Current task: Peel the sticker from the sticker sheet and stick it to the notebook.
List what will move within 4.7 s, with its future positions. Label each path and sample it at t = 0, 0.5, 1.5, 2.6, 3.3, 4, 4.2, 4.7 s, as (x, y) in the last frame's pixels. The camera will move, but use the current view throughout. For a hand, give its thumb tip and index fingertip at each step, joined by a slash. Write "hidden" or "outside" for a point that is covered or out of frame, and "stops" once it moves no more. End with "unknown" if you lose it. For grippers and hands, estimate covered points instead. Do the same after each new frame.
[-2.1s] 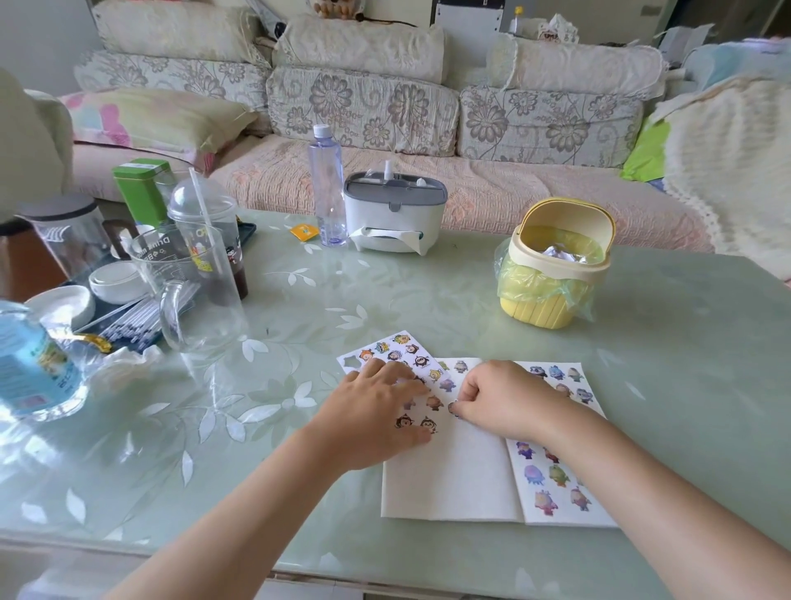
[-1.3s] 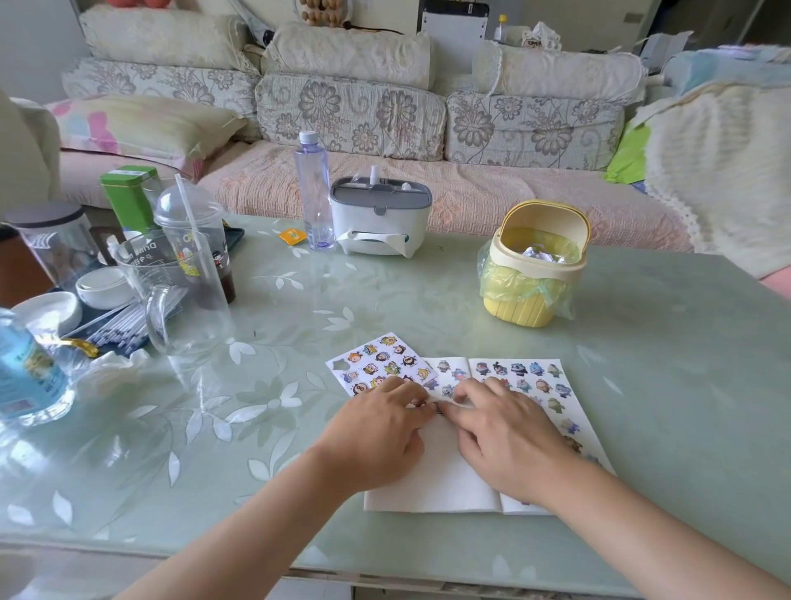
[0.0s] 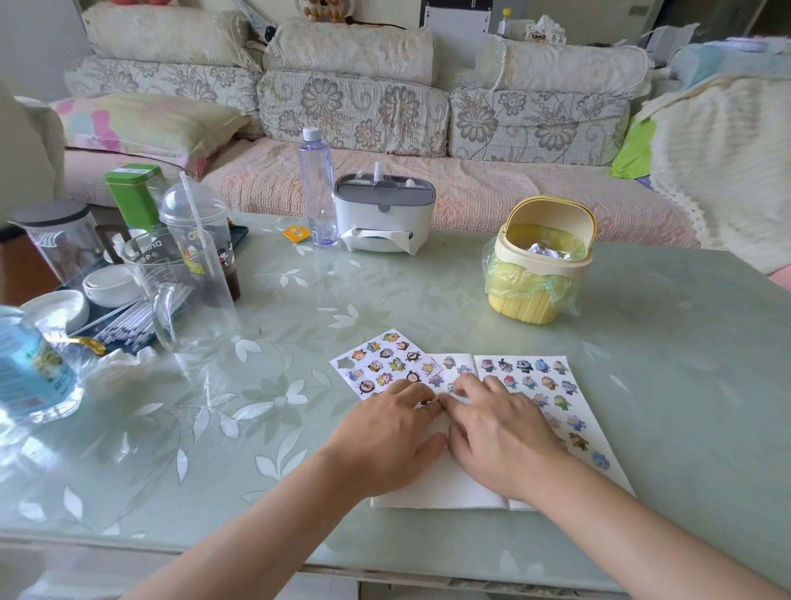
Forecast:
cartoon sticker sheet: (383, 362) (383, 362) (383, 362) (392, 345) (391, 328) (411, 319) (411, 330) (405, 386)
left hand: (443, 432)/(441, 406) (446, 431)/(439, 405) (368, 404)/(379, 365) (382, 356)/(388, 367) (401, 340)/(411, 345) (401, 335)/(412, 341) (407, 339)/(415, 346) (383, 352)/(405, 342)
right hand: (451, 423)/(448, 415) (464, 449)/(459, 436) (402, 392)/(382, 365) (407, 375)/(401, 365) (411, 340)/(409, 327) (420, 323)/(421, 323) (429, 323)/(427, 330) (411, 375)/(411, 378)

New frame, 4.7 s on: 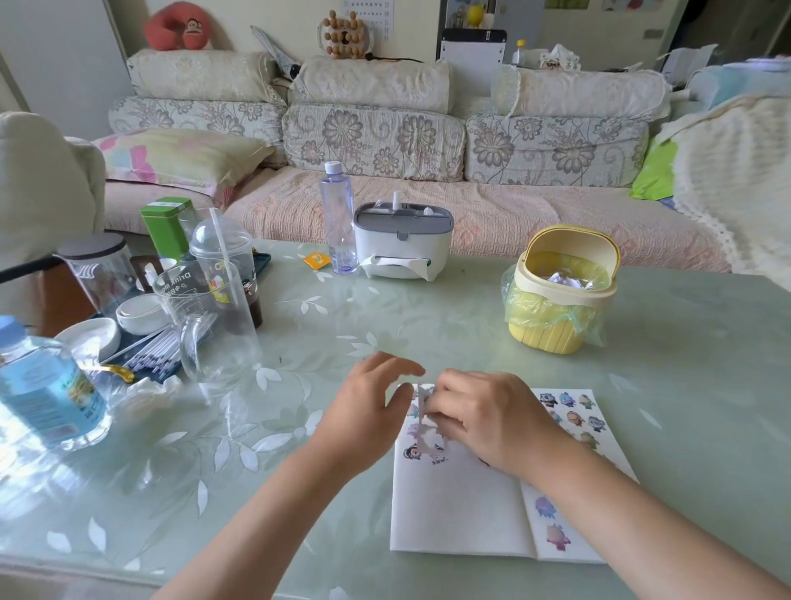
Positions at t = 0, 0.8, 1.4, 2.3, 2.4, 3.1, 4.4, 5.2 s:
cartoon sticker sheet: (425, 421) (443, 429) (416, 470) (358, 408) stops
round cartoon sticker: hidden hidden (455, 422) (446, 391) (449, 396) (462, 390) (465, 401) (466, 394)
left hand: (403, 384)/(426, 375) (411, 420)/(426, 406) (410, 461)/(400, 407) (440, 397)/(444, 398) (441, 399)/(446, 401) (450, 386)/(463, 392) (453, 398)/(461, 408) (454, 391)/(456, 389)
right hand: (432, 410)/(431, 412) (452, 447)/(439, 448) (467, 423)/(459, 422) (464, 382)/(453, 376) (461, 387)/(455, 390) (470, 395)/(480, 404) (467, 397)/(467, 413) (474, 389)/(476, 416)

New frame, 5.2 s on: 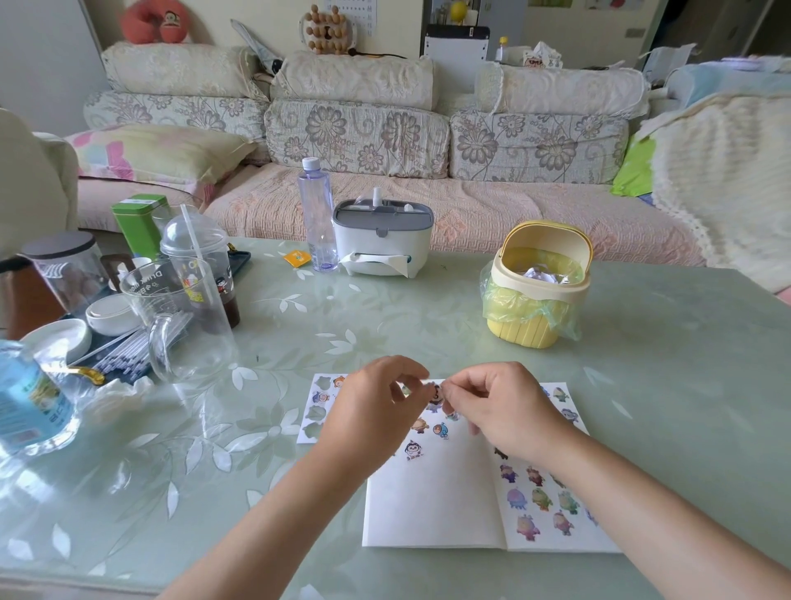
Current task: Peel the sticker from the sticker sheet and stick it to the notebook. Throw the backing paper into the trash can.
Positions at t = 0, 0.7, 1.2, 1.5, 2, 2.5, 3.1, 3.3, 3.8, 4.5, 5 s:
round cartoon sticker: (438, 390) (455, 377) (484, 362) (499, 364) (489, 344) (455, 323) (457, 339) (452, 356) (453, 379) (444, 369) (456, 401)
small white backing paper: hidden hidden hidden hidden (500, 344) (531, 246) hidden hidden hidden hidden hidden
left hand: (425, 387)/(427, 385) (449, 379)/(454, 390) (482, 367)/(485, 382) (492, 361)/(498, 376) (491, 344)/(482, 357) (456, 316)/(450, 331) (448, 346)/(448, 348) (446, 365)/(445, 360) (436, 378)/(444, 393) (431, 372)/(441, 385) (418, 406)/(432, 397)
right hand: (445, 385)/(447, 411) (463, 378)/(456, 394) (491, 362)/(481, 375) (504, 359)/(498, 366) (506, 338)/(501, 347) (534, 248)/(533, 247) (463, 322)/(460, 354) (456, 350)/(454, 369) (468, 367)/(456, 384) (451, 369)/(452, 382) (465, 396)/(468, 412)

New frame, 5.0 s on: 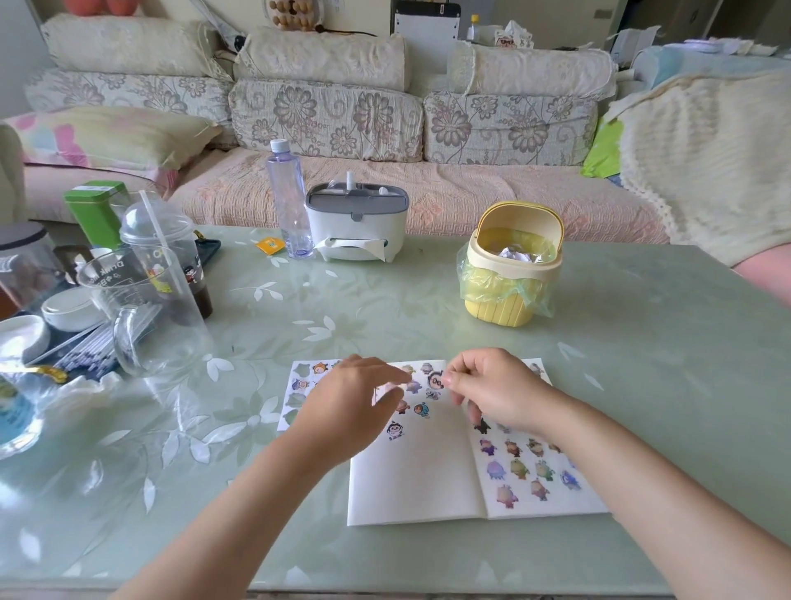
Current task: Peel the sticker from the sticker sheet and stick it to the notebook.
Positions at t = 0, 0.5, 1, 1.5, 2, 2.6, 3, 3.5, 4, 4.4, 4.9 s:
cartoon sticker sheet: (311, 386) (311, 386) (311, 386) (311, 386) (311, 386) (311, 386) (311, 386) (311, 386) (311, 386) (329, 396) (328, 376)
round cartoon sticker: (436, 380) (414, 432) (413, 435) stops
left hand: (399, 386)/(413, 377) (409, 444)/(422, 398) (405, 447)/(414, 415) (399, 463)/(416, 442) (398, 458)/(415, 439) (402, 461)/(414, 434) (406, 468)/(412, 449) (404, 466)/(411, 435) (349, 418)/(368, 404) (312, 428)/(320, 412) (325, 402)/(308, 425)
right hand: (445, 374)/(449, 390) (418, 423)/(426, 431) (414, 423)/(423, 403) (446, 464)/(432, 455) (441, 467)/(425, 444) (442, 477)/(417, 448) (432, 470)/(419, 434) (430, 463)/(419, 431) (389, 424)/(373, 406) (341, 435)/(333, 397) (372, 383)/(370, 386)

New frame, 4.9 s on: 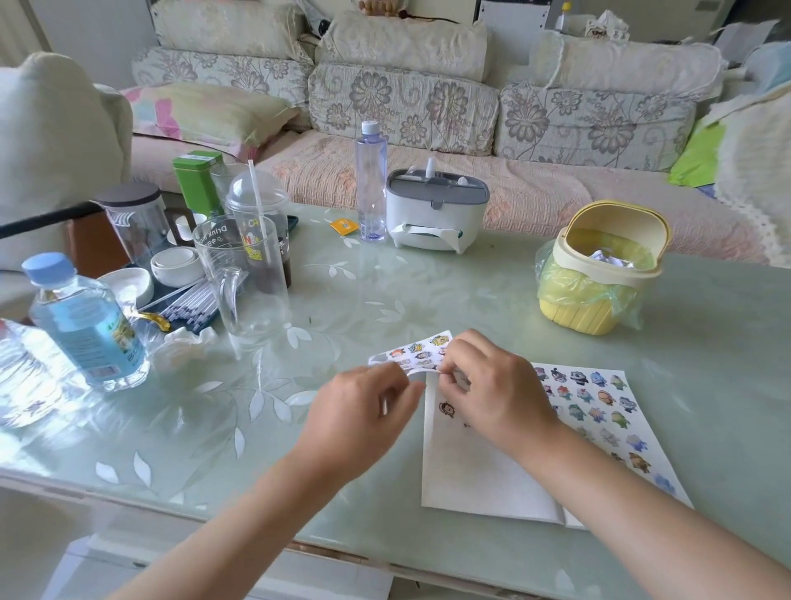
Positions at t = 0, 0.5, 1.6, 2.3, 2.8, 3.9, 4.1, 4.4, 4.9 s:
cartoon sticker sheet: (413, 358) (426, 352) (450, 317) (439, 360) (431, 407) (401, 374) stops
round cartoon sticker: hidden hidden hidden hidden hidden (488, 369) (495, 365) (510, 369) (522, 363)
left hand: (414, 382)/(393, 402) (424, 360)/(437, 366) (454, 342)/(465, 354) (394, 327)/(402, 322) (438, 411)/(453, 390) (486, 371)/(485, 385) (490, 372)/(485, 385) (504, 367)/(509, 379) (519, 360)/(526, 370)
right hand: (455, 371)/(454, 374) (447, 366)/(449, 366) (476, 336)/(472, 351) (464, 391)/(461, 383) (454, 400)/(437, 398) (510, 372)/(489, 361) (511, 365)/(500, 362) (514, 369)/(513, 378) (527, 360)/(527, 371)

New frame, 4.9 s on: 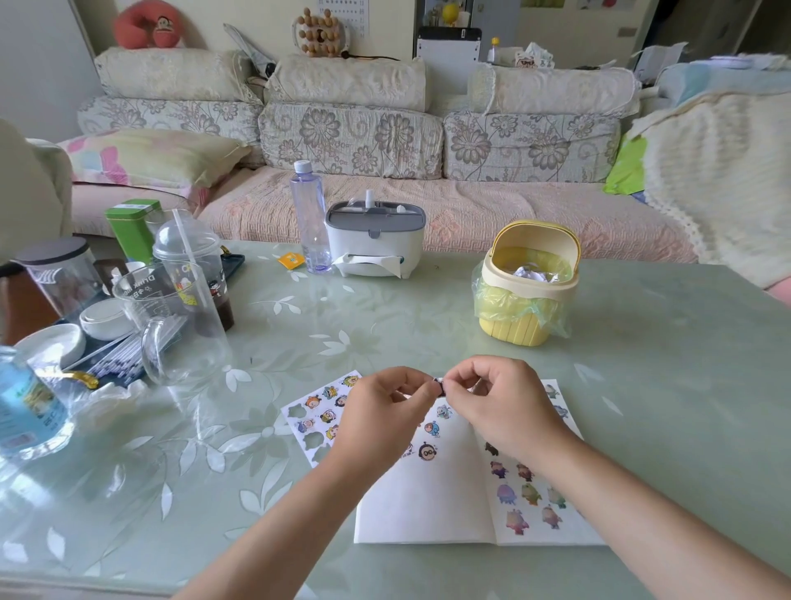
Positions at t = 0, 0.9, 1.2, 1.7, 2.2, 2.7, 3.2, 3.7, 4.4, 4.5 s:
left hand: (438, 383)/(442, 393) (439, 379)/(446, 389) (434, 380)/(443, 387) (432, 385)/(434, 396) (428, 378)/(432, 390) (428, 380)/(434, 394) (434, 381)/(439, 392) (429, 375)/(429, 377) (433, 379)/(437, 393) (432, 380)/(436, 393)

